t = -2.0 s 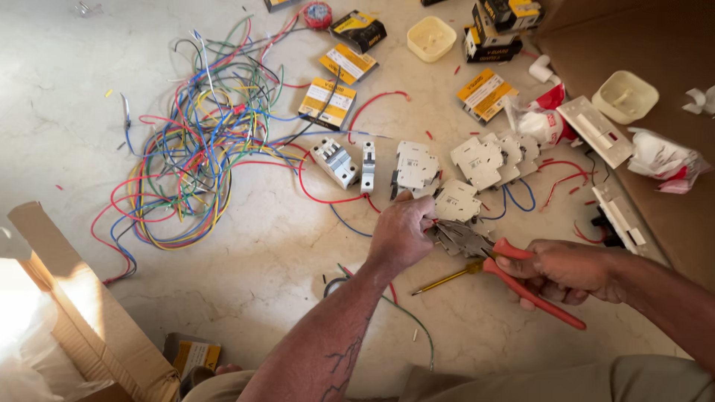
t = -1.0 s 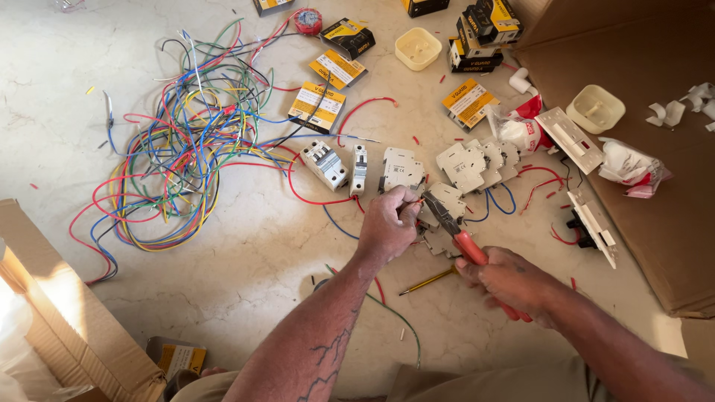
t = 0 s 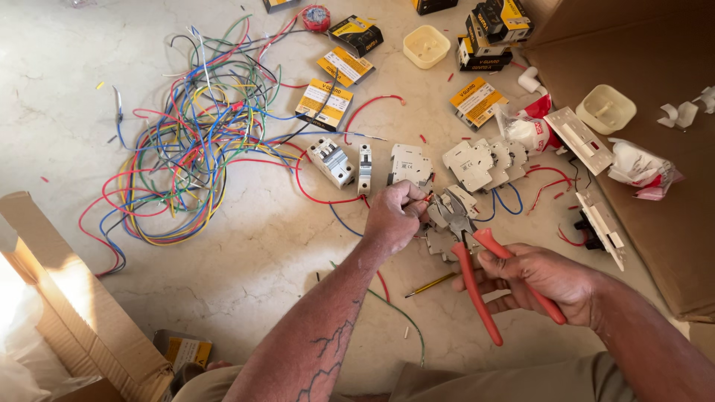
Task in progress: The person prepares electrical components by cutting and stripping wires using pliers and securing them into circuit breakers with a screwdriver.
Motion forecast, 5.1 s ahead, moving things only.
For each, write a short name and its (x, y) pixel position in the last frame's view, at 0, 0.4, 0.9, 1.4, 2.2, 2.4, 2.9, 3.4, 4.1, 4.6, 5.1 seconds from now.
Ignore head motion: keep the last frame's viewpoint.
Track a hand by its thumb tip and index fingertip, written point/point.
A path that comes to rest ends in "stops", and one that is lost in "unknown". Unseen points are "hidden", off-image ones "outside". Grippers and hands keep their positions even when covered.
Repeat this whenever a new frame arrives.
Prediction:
red-handled pliers: (469, 239) (465, 240) (480, 231) (468, 240) (468, 242) (469, 243) (469, 238) (470, 239) (495, 238) (482, 212) (484, 213)
short red jumper wire: (422, 202) (422, 203) (424, 202) (421, 202) (423, 205) (425, 203) (424, 201) (423, 205) (423, 211) (420, 220) (422, 220)
left hand: (423, 204)/(426, 202) (424, 204)/(425, 206) (423, 205)/(424, 204) (423, 205)/(425, 202) (423, 205)/(421, 205) (424, 207)/(422, 207) (425, 204)/(420, 206) (424, 209)/(417, 211) (428, 213)/(426, 210) (418, 219)/(420, 216) (422, 219)/(420, 217)
right hand: (479, 251)/(458, 259) (480, 253)/(452, 257) (486, 244)/(473, 253) (475, 255)/(456, 262) (472, 253)/(469, 280) (474, 260)/(467, 283) (469, 255)/(462, 259) (465, 258)/(466, 259) (515, 274)/(516, 264) (533, 227)/(496, 186) (534, 224)/(502, 185)

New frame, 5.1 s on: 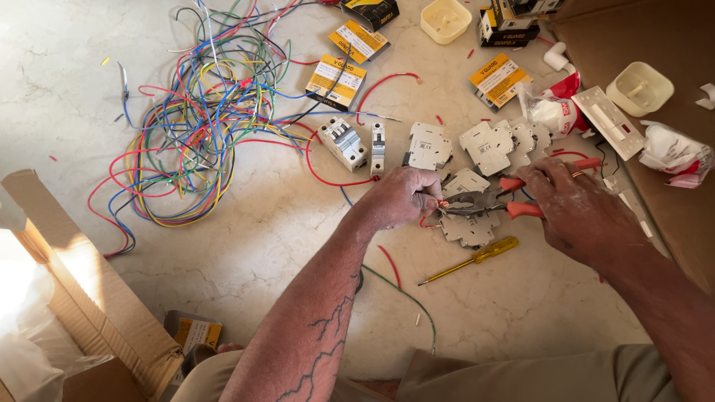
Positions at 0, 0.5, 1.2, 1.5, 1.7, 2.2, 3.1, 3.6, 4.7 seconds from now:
red-handled pliers: (503, 199) (502, 197) (499, 209) (508, 204) (509, 261) (466, 300) stops
yellow screwdriver: (470, 260) (470, 260) (470, 260) (470, 260) (470, 260) (470, 260) (455, 131) (546, 169) (505, 179)
short red jumper wire: (436, 205) (433, 206) (432, 208) (432, 199) (427, 207) (425, 204) (430, 198) (436, 186) (422, 205)
white single-pole circuit breaker: (429, 147) (429, 147) (429, 147) (429, 147) (429, 147) (429, 147) (419, 148) (483, 169) (457, 160)
left hand: (437, 204)/(434, 203) (432, 204)/(430, 204) (432, 210)/(429, 205) (444, 195)/(433, 200) (443, 192)/(438, 198) (437, 185)/(436, 185) (428, 200)/(425, 197) (436, 192)/(433, 189) (428, 183)/(418, 182)
right hand: (556, 212)/(523, 170) (532, 199)/(527, 164) (517, 220)/(530, 196) (526, 224)/(521, 183) (537, 278)/(503, 257) (461, 286)/(444, 249) (407, 165)/(434, 150) (492, 161)/(499, 153) (456, 169)/(475, 145)

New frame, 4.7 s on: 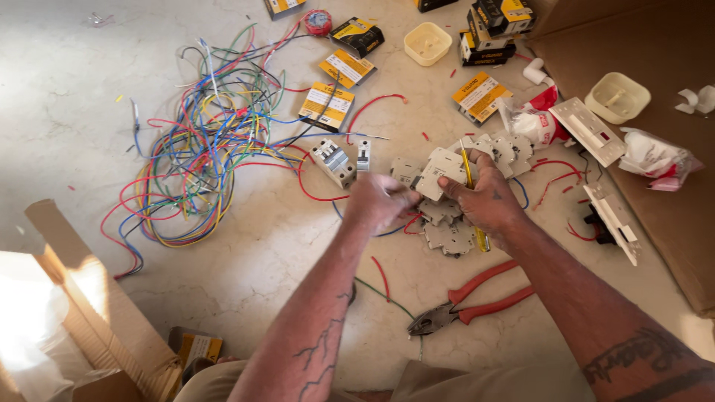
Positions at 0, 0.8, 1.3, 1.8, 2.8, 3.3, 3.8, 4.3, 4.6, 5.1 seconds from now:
yellow screwdriver: (471, 190) (497, 172) (488, 216) (488, 207) (479, 214) stops
short red jumper wire: (412, 218) (407, 209) (403, 209) stops
white single-pole circuit breaker: (441, 173) (432, 176) (424, 175) stops
left hand: (417, 196)/(408, 196) (422, 181)/(421, 155) (411, 179)/(414, 158) (411, 179)/(413, 159) (410, 179)/(410, 158) stops
right hand: (441, 182)/(460, 158) (485, 180)/(487, 153) (493, 234)/(480, 204) (479, 219)/(488, 201) (472, 223)/(491, 210) (474, 216)/(491, 202) (474, 216)/(497, 214) (473, 220)/(489, 221) (473, 213)/(486, 212) (467, 222)/(485, 209)

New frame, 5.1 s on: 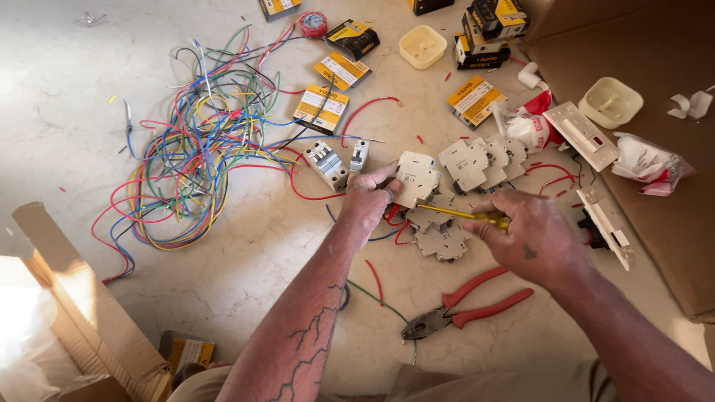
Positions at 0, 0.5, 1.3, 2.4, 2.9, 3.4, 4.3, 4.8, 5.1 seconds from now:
yellow screwdriver: (469, 217) (464, 222) (461, 231) (451, 224) (444, 234) (451, 228) (443, 229) (445, 238) (447, 221)
short red jumper wire: (393, 212) (392, 212) (390, 213) (394, 227) (393, 227) (392, 226) (393, 228) (394, 229) (393, 221)
left hand: (402, 184)/(402, 163) (399, 183)/(402, 164) (400, 184)/(399, 174) (396, 173)/(408, 173) (396, 175)/(402, 171) (391, 173)/(399, 176) (387, 175)/(397, 174) (388, 178)/(400, 175) (386, 173)/(396, 185)
right hand: (461, 227)/(478, 214) (460, 224)/(482, 223) (459, 235)/(463, 234) (449, 235)/(457, 221) (443, 239)/(450, 237) (443, 229)/(458, 224) (440, 236)/(450, 231) (447, 231)/(443, 245) (444, 230)/(454, 220)

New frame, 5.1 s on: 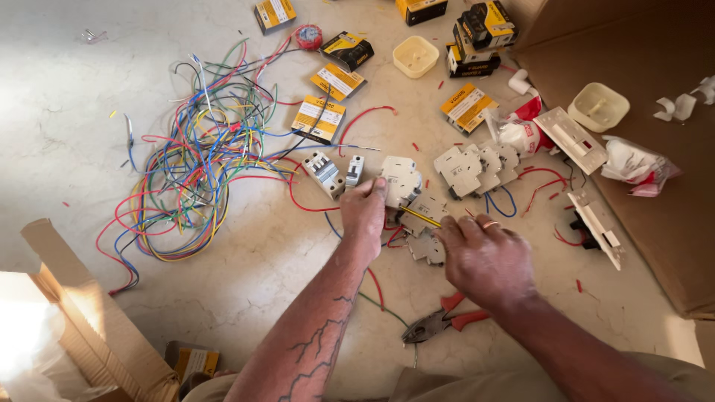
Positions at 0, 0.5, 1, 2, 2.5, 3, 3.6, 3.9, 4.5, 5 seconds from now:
yellow screwdriver: (444, 227) (441, 228) (438, 242) (468, 213) (472, 196) (474, 184) (473, 178) (460, 185) (449, 185) (439, 191)
short red jumper wire: (391, 227) (392, 230) (396, 229) (391, 210) (397, 215) (399, 212) (399, 209) (399, 209) (405, 225) (408, 222)
white single-pole circuit breaker: (400, 182) (400, 182) (405, 187) (404, 172) (417, 180) (406, 180) stops
white single-pole circuit breaker: (425, 213) (425, 213) (425, 213) (425, 213) (436, 202) (440, 194) (439, 190) (433, 188) (426, 188) (420, 185)
left hand: (383, 180)/(394, 191) (381, 181)/(392, 185) (386, 186)/(392, 177) (385, 175)/(392, 164) (399, 180)/(408, 168) (396, 189)/(386, 175) (356, 148)/(350, 137) (376, 164)/(376, 153) (400, 221)/(400, 214) (404, 225)/(406, 220)
right hand: (441, 236)/(450, 226) (435, 233)/(444, 228) (438, 234)/(439, 254) (452, 224)/(462, 230) (442, 203)/(452, 215) (451, 190)/(456, 197) (449, 187)/(463, 195) (446, 204)/(450, 191) (445, 232)/(449, 173) (437, 236)/(434, 171)

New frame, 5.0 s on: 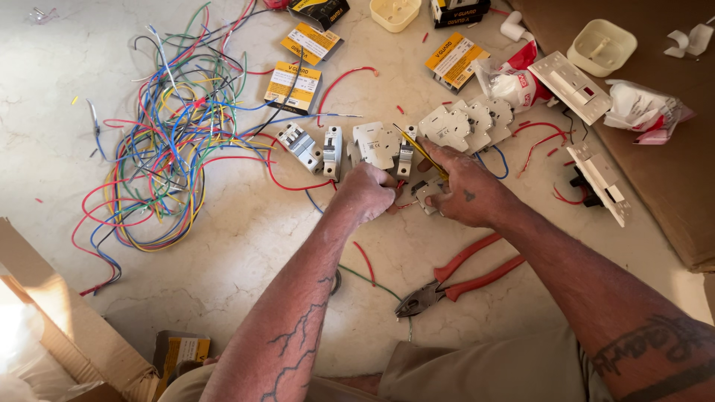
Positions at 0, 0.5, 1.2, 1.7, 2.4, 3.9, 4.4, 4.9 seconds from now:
yellow screwdriver: (427, 156) (449, 165) (455, 139) (430, 160) (425, 151) (443, 144) stops
short red jumper wire: (398, 192) (394, 187) (391, 198) (387, 200) (379, 202) (392, 203) stops
white single-pole circuit breaker: (378, 144) (378, 144) (387, 153) (393, 158) (388, 156) (373, 174) (375, 176) (379, 176)
white single-pole circuit breaker: (407, 152) (412, 153) (406, 161) (402, 164) (399, 165) (402, 161) (405, 158) (410, 151)
white single-pole circuit breaker: (430, 194) (437, 192) (434, 171) (426, 171) (416, 167) (428, 169) stops
left hand: (393, 196)/(395, 190) (383, 187)/(389, 190) (372, 181)/(377, 127) (382, 184)/(383, 117) (385, 197)/(392, 130) (364, 199)/(364, 136) (352, 183)/(366, 153) (391, 157)/(380, 94)
right hand: (428, 204)/(421, 135) (419, 222)/(474, 173) (431, 173)/(453, 151) (410, 188)/(431, 142) (417, 188)/(426, 136) (407, 165)/(437, 135) (410, 161)/(439, 131) (411, 156)/(432, 138)

